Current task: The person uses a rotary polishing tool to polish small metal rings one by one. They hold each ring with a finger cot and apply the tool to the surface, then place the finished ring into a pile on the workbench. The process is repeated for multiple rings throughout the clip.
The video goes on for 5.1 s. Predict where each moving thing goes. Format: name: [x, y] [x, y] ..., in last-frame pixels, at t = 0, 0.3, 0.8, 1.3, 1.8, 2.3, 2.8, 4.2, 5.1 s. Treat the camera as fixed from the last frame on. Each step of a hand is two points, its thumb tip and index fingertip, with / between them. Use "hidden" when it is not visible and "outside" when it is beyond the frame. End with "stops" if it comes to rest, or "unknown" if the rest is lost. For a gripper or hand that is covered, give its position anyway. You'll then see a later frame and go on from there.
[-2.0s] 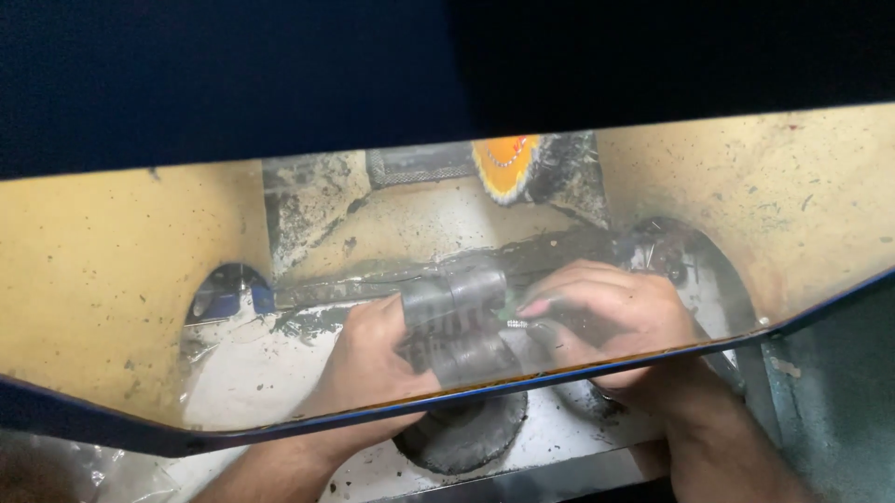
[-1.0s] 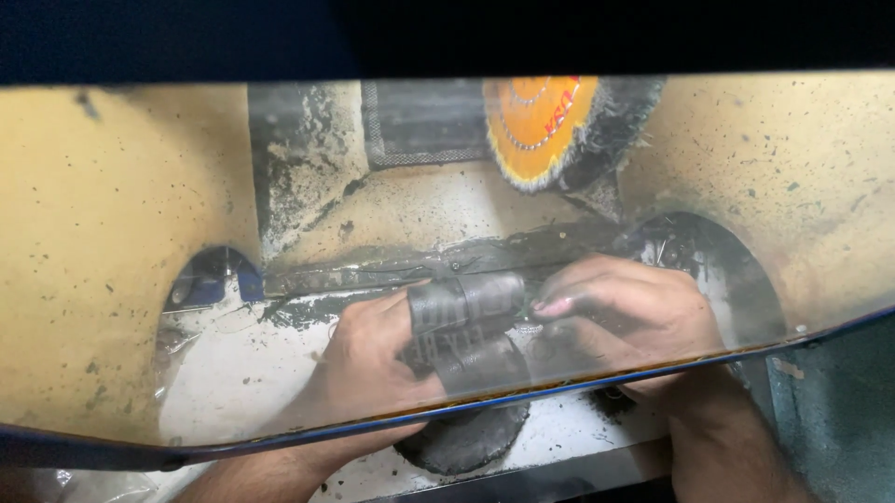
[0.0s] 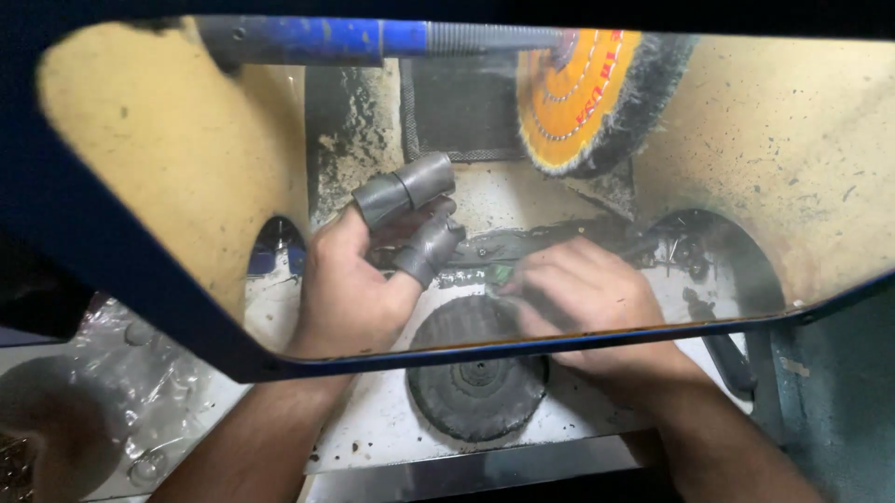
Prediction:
small metal ring: hidden hidden [556, 336] [567, 336] [554, 374] [523, 396] [519, 399] [511, 415] [489, 453]
left hand: [450, 235]/[438, 170] [437, 231]/[415, 202] [453, 245]/[458, 195] [458, 248]/[467, 203] [465, 257]/[471, 207] [474, 330]/[490, 278] [481, 473]/[453, 374] [507, 453]/[486, 428] [502, 480]/[480, 433]
right hand: [510, 302]/[510, 291] [412, 320]/[435, 320] [576, 369]/[579, 341] [584, 350]/[580, 335] [573, 401]/[572, 380] [533, 392]/[544, 374] [526, 387]/[549, 371] [581, 456]/[621, 441] outside

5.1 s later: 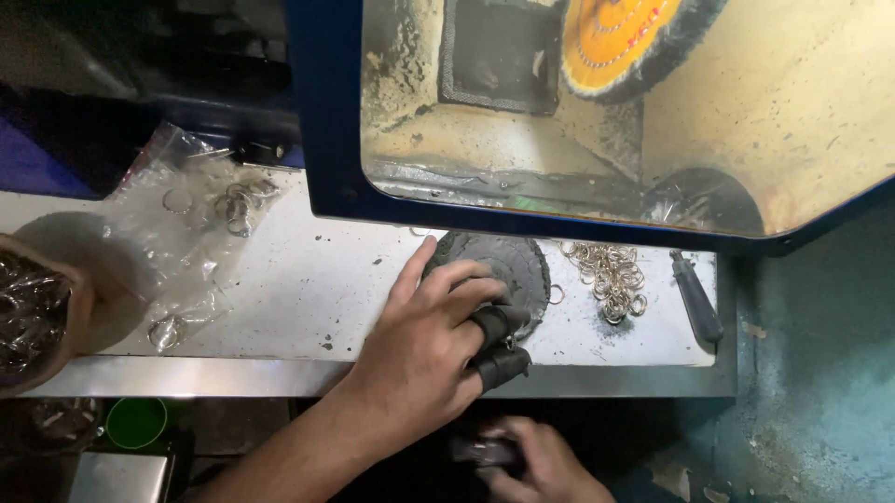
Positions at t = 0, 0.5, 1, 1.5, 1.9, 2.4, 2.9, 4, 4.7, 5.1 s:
handheld rotary polishing tool: [485, 453] [586, 344] [560, 341] [561, 339] [562, 339] [561, 338] [559, 340] [629, 329] [643, 329] [640, 327]
left hand: [522, 359]/[505, 321] [488, 360]/[491, 338] [482, 359]/[487, 340] [475, 365]/[481, 348] [476, 361]/[483, 347] [477, 362]/[484, 345] [474, 359]/[486, 343] [492, 358]/[495, 340] [406, 245]/[391, 197] [406, 257]/[363, 237]
right hand: [487, 474]/[492, 423] [573, 353]/[598, 324] [534, 353]/[557, 321] [540, 346]/[556, 318] [542, 349]/[557, 318] [541, 348]/[558, 318] [541, 349]/[555, 319] [603, 327]/[640, 314] [611, 325]/[650, 310] [615, 325]/[650, 304]

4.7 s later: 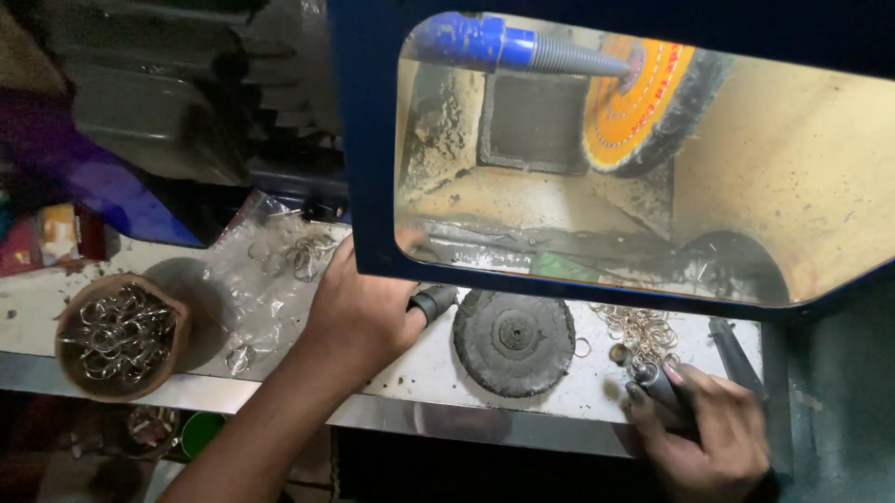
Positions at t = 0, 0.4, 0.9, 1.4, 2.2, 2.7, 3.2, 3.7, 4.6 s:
handheld rotary polishing tool: [660, 390] [659, 387] [687, 391] [688, 405] [599, 364] [627, 376] [578, 353] [592, 339] [630, 359]
small metal ring: [580, 347] [580, 347] [580, 347] [580, 347] hidden hidden [551, 385] [539, 374] [551, 380]
left hand: [434, 296]/[425, 254] [434, 306]/[399, 287] [423, 402]/[420, 364] [432, 404]/[412, 369] [418, 408]/[416, 350] [435, 410]/[431, 354] [505, 429]/[503, 379] [534, 410]/[540, 350] [554, 399]/[540, 364]
right hand: [627, 383]/[668, 371] [633, 383]/[669, 365] [660, 384]/[700, 370] [648, 406]/[679, 364] [585, 377]/[598, 328] [626, 388]/[615, 338] [557, 353]/[574, 311] [539, 368]/[595, 308] [573, 380]/[614, 321]

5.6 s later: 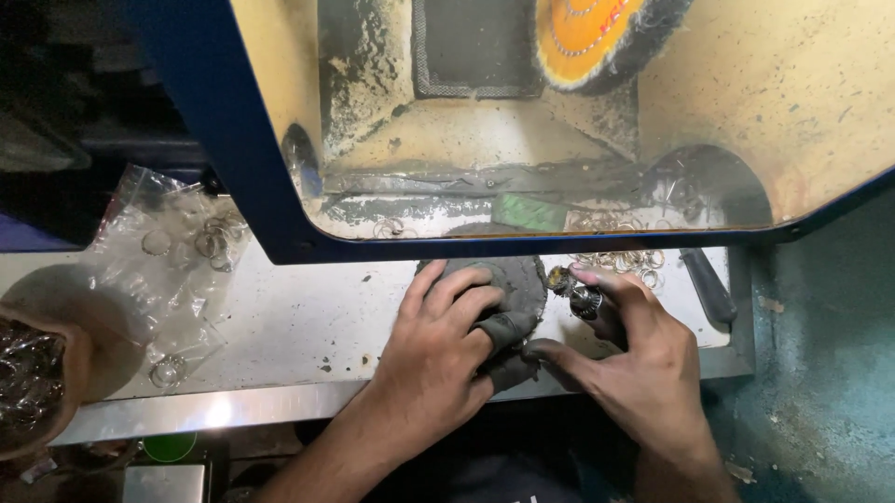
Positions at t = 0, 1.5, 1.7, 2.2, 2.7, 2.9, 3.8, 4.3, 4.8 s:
handheld rotary polishing tool: [597, 312] [608, 277] [606, 266] [628, 312] [579, 345] [571, 343] [574, 345] [571, 343] [599, 345]
left hand: [506, 365]/[506, 332] [528, 368]/[512, 335] [532, 370]/[517, 333] [534, 362]/[513, 333] [498, 359]/[513, 334] [504, 362]/[508, 336] [499, 357]/[505, 337] [499, 359]/[505, 335] [513, 363]/[510, 336]
right hand: [535, 345]/[578, 275] [586, 286]/[615, 255] [587, 271]/[617, 250] [604, 323]/[637, 296] [548, 356]/[575, 322] [548, 351]/[569, 324] [547, 357]/[569, 326] [549, 354]/[569, 325] [566, 350]/[610, 322]

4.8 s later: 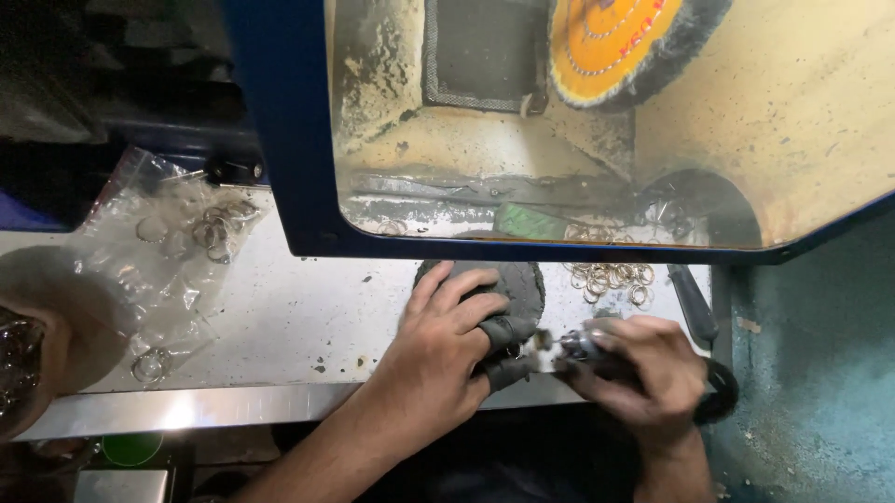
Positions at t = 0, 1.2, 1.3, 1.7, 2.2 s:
handheld rotary polishing tool: [594, 354] [636, 339] [637, 339] [640, 338] [714, 314]
left hand: [513, 367]/[512, 340] [370, 259]/[364, 208] [386, 261]/[362, 214] [473, 336]/[468, 235] [369, 286]/[435, 236]
right hand: [562, 357]/[606, 331] [591, 344]/[646, 322] [598, 346]/[648, 322] [612, 345]/[651, 321] [680, 312]/[744, 294]

